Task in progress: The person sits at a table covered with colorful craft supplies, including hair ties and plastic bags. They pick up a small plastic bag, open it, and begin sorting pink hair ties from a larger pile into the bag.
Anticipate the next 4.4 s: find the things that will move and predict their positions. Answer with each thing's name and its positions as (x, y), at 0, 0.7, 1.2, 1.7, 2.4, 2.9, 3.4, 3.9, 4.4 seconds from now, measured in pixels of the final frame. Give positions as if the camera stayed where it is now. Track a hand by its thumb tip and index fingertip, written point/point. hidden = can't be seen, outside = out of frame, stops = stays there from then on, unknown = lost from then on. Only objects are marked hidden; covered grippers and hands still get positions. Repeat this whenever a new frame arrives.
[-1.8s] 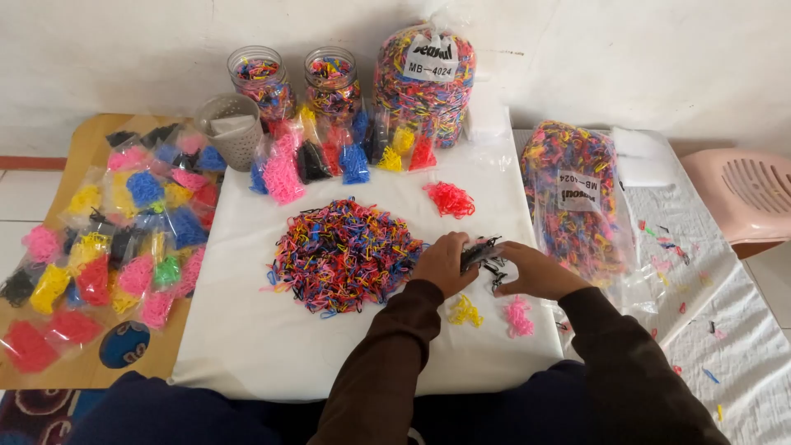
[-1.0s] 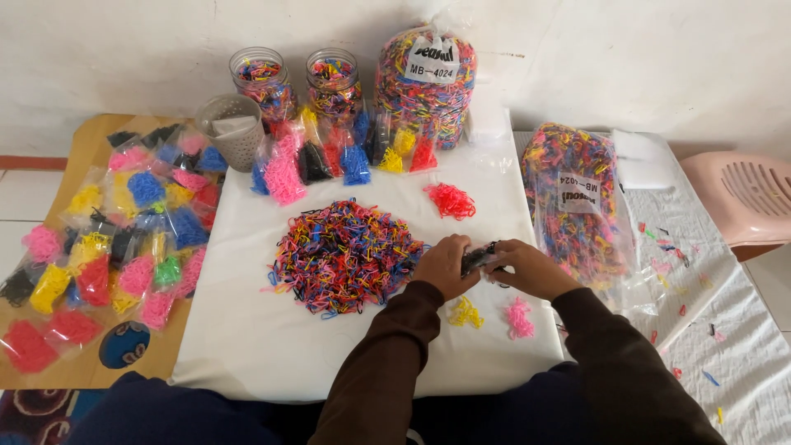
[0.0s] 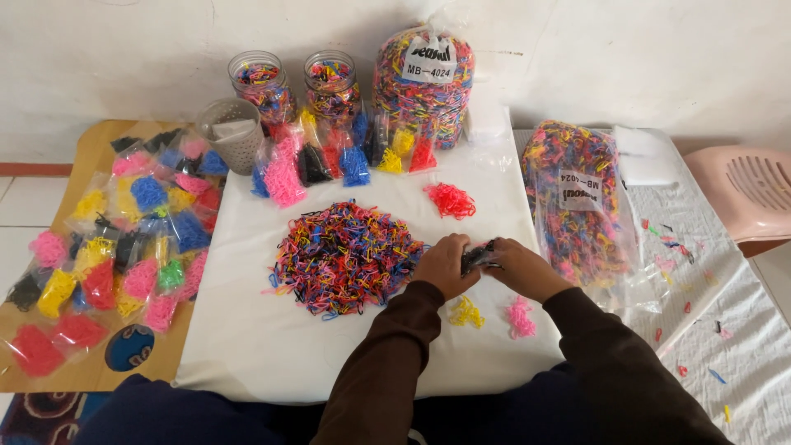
small clear bag of black hair ties: (477, 257) (476, 256) (476, 256) (476, 257) (478, 254) (476, 253) (472, 252) (522, 258) (498, 250)
left hand: (481, 266)/(469, 241) (480, 265)/(468, 242) (476, 267)/(468, 241) (475, 269)/(468, 240) (480, 265)/(465, 242) (477, 268)/(466, 241) (478, 265)/(464, 237) (485, 272)/(467, 220) (493, 265)/(489, 238)
right hand: (483, 274)/(485, 263) (493, 270)/(490, 269) (513, 239)/(512, 232) (495, 254)/(489, 242) (496, 272)/(500, 259) (514, 224)/(518, 224) (485, 256)/(480, 252) (536, 230)/(534, 230) (515, 249)/(515, 246)

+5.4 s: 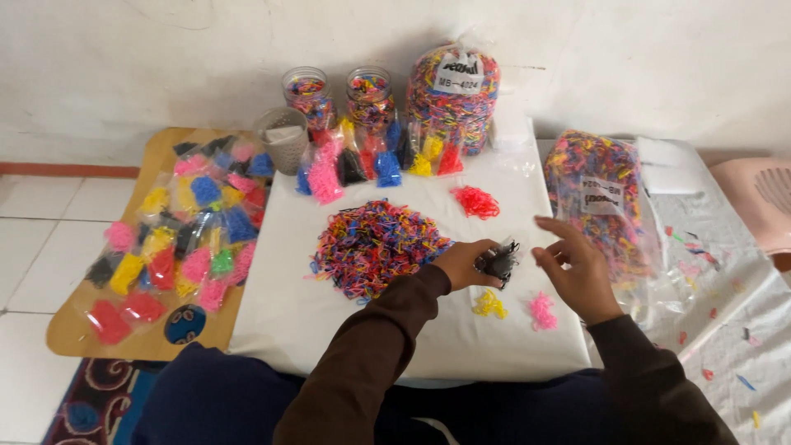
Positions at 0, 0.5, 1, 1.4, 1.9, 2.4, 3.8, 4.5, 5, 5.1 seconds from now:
small clear bag of black hair ties: (501, 262) (364, 167) (380, 138) (399, 135) (398, 137) (404, 171) stops
small clear bag of yellow hair ties: (421, 163) (421, 163) (421, 163) (421, 163) (421, 163) (421, 163) (421, 163) (439, 186) (355, 177) (353, 177)
pile of mixed-color hair ties: (377, 248) (377, 248) (377, 248) (377, 248) (377, 248) (377, 248) (389, 257) stops
left hand: (502, 287)/(501, 251) (376, 184)/(360, 167) (386, 150)/(369, 140) (400, 134)/(385, 122) (396, 139)/(379, 133) (381, 199)/(371, 191) (445, 259)/(431, 252) (443, 195)/(431, 190) (353, 197)/(345, 174) (348, 199)/(343, 176)
right hand: (533, 249)/(537, 224) (485, 277)/(492, 248) (486, 279)/(485, 248) (486, 277)/(487, 245) (486, 274)/(486, 245) (479, 277)/(485, 245) (475, 282)/(481, 251) stops

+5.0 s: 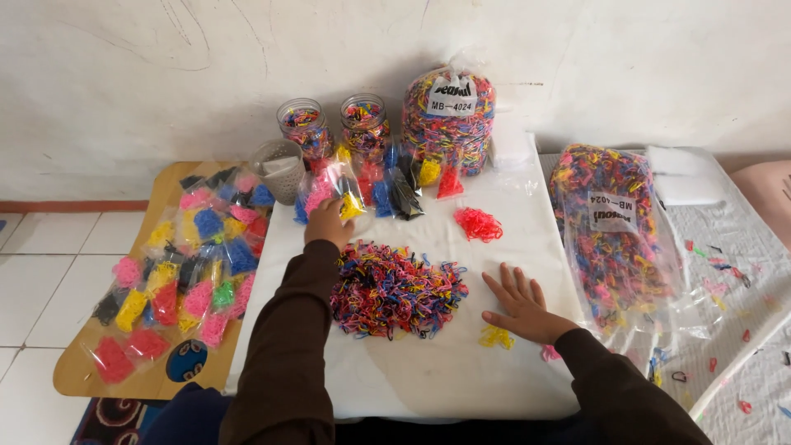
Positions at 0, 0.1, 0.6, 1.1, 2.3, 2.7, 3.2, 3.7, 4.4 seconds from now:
left hand: (351, 223)/(343, 201) (347, 225)/(341, 203) (353, 250)/(356, 244) (328, 282)/(310, 266) (412, 330)/(408, 295) (396, 312)/(388, 314) (404, 327)/(392, 294) (417, 344)/(406, 304) (371, 311)/(380, 289)
right hand: (479, 315)/(484, 277) (479, 314)/(485, 277) (478, 313)/(483, 279) (478, 313)/(480, 280) (478, 311)/(481, 278) (477, 306)/(481, 273) (468, 296)/(476, 267) (428, 341)/(418, 307) (421, 320)/(413, 303)

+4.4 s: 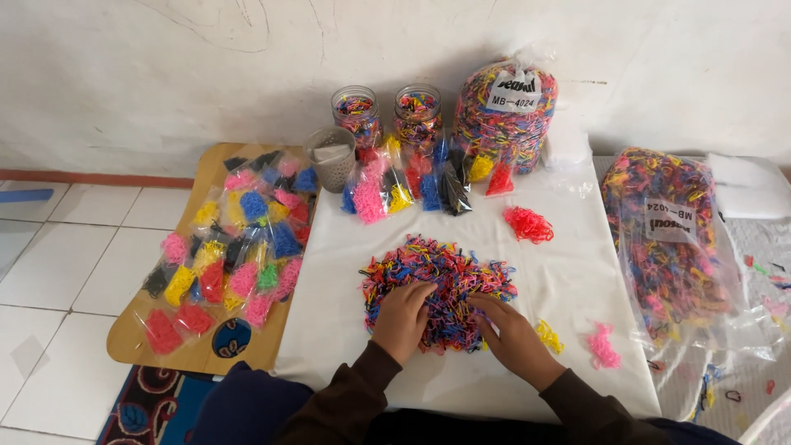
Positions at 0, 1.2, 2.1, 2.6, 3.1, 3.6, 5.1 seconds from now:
empty small clear plastic bag: hidden hidden hidden (319, 295) (327, 292) (393, 332) (436, 349)
left hand: (424, 305)/(435, 284) (413, 297)/(384, 264) (369, 282)/(370, 276) (346, 310)/(313, 283) (331, 292)/(326, 285) (386, 320)/(392, 321) (418, 333)/(418, 336)
right hand: (476, 318)/(467, 300) (461, 325)/(457, 311) (469, 344)/(464, 336) (475, 339)/(469, 329) (474, 339)/(470, 330) (455, 364)/(463, 323) (468, 347)/(470, 353)

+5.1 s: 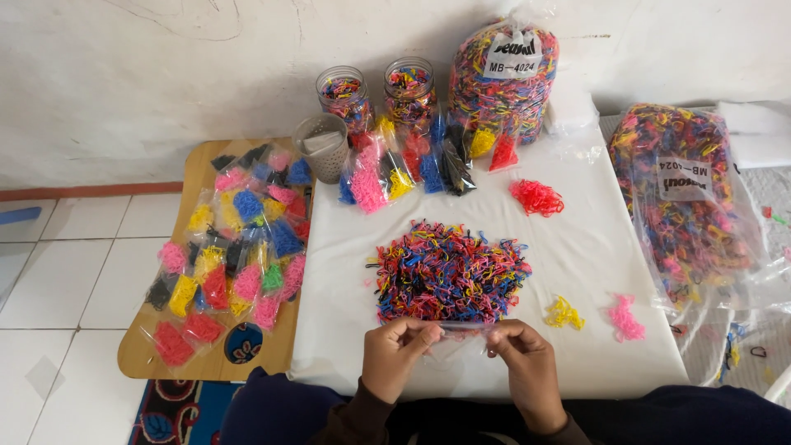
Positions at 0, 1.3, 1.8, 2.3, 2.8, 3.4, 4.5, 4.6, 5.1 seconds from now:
empty small clear plastic bag: (459, 341) (474, 387) (447, 406) (460, 423) (450, 423) (461, 425) (452, 322) (450, 321) (464, 360)
left hand: (438, 328)/(438, 330) (466, 369)/(460, 371) (459, 381)/(451, 379) (471, 389)/(461, 391) (470, 392)/(469, 395) (478, 386)/(471, 393) (420, 310)/(434, 309) (419, 310)/(433, 307) (485, 406)/(465, 318)
right hand: (491, 335)/(493, 341) (489, 370)/(486, 374) (465, 402)/(466, 399) (482, 431)/(479, 426) (469, 419)/(473, 409) outside (474, 361)/(460, 331) (477, 359)/(458, 336) (469, 371)/(454, 355)

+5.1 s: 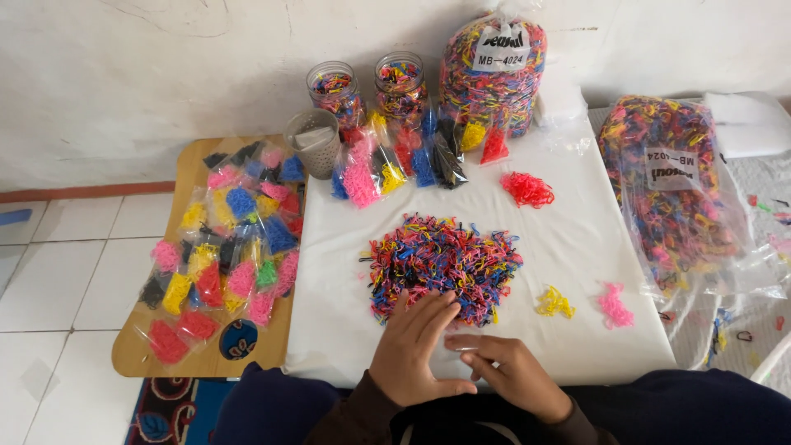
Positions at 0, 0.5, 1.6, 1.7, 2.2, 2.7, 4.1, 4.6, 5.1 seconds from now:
empty small clear plastic bag: (457, 349) (453, 356) (450, 351) (449, 351) (451, 349) (452, 340) (446, 326) (445, 324) (442, 319)
left hand: (478, 392)/(457, 307) (466, 372)/(453, 345) (448, 361)/(452, 329) (448, 361)/(454, 328) (445, 358)/(455, 328) (446, 353)/(450, 324) (442, 342)/(439, 308) (442, 340)/(437, 304) (448, 332)/(436, 301)
right hand: (462, 359)/(448, 344) (457, 381)/(447, 352) (463, 370)/(447, 357) (464, 370)/(448, 353) (469, 368)/(459, 350) (489, 340)/(480, 334) (528, 310)/(533, 285) (538, 281)/(544, 258) (603, 273)/(587, 265)

